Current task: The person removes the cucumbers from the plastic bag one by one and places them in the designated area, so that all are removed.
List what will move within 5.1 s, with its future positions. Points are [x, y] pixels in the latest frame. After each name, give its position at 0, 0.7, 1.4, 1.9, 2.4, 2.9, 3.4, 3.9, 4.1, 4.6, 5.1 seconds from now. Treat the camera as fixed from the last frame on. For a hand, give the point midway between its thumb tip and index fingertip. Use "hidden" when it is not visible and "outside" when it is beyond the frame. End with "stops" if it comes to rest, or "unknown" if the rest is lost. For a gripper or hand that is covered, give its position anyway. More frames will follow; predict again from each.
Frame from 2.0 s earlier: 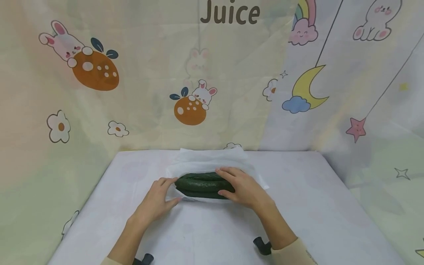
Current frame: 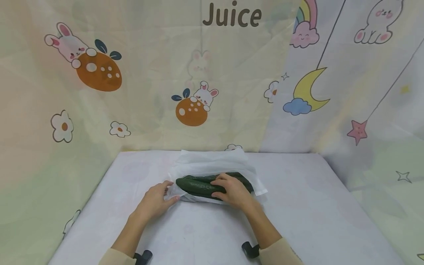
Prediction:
long dark green cucumber: [211, 189] [210, 184] [209, 171] [218, 154] [256, 140] [285, 155] [313, 172] [328, 181] [332, 185] [333, 189] [334, 190]
right hand: [212, 191] [212, 188] [211, 175] [220, 156] [257, 139] [288, 150] [314, 163] [331, 174] [334, 178] [334, 184] [333, 185]

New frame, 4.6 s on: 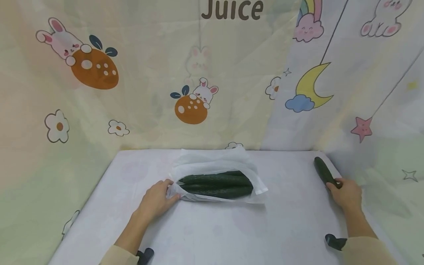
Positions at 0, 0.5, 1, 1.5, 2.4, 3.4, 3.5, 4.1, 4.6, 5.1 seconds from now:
right hand: [337, 183] [336, 184] [322, 173] [296, 161] [267, 160] [235, 164] [232, 166] [217, 178] stops

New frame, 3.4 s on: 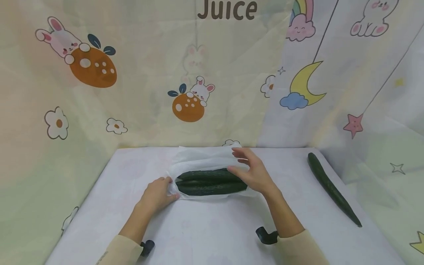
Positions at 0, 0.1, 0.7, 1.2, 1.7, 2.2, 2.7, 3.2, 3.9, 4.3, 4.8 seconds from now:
curved dark green cucumber: [211, 174] [211, 174] [211, 174] [211, 174] [211, 173] [211, 173] [211, 173] [204, 166] [220, 146] [247, 143] [266, 149]
right hand: [231, 160] [228, 161] [214, 173] [213, 174] [213, 175] [212, 175] [208, 175] [203, 169] [221, 149] [249, 144] [265, 148]

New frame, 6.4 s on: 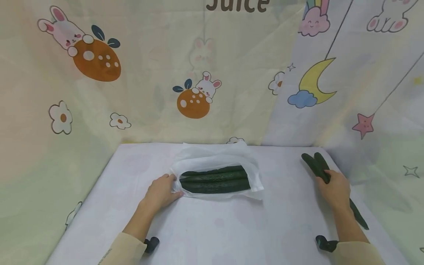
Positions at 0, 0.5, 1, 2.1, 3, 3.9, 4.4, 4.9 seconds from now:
curved dark green cucumber: [325, 182] [326, 186] [326, 187] [328, 193] stops
right hand: [326, 176] [328, 180] [321, 175] [295, 160] [272, 153] [238, 160] [228, 167] [217, 177]

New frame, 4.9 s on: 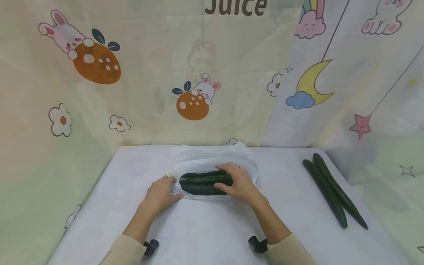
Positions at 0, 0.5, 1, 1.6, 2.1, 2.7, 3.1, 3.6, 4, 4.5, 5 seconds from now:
thick tapered green cucumber: [215, 189] [216, 189] [216, 190] [216, 192] [216, 190] [215, 187] [217, 183] [212, 178] [213, 172] [222, 166] [244, 163]
right hand: [217, 178] [214, 186] [214, 189] [211, 194] [211, 192] [214, 191] [216, 187] [213, 182] [214, 175] [224, 165] [246, 159]

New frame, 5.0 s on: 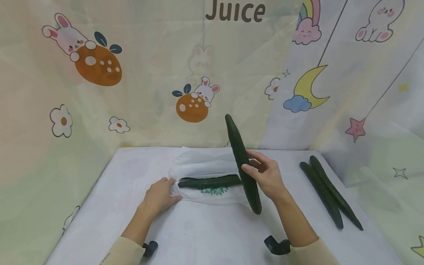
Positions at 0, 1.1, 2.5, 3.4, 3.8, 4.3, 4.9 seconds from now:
thick tapered green cucumber: [243, 164] [282, 173] [307, 185] [308, 189] stops
right hand: [245, 160] [283, 163] [304, 175] [308, 180] [308, 179] [308, 174] [297, 167]

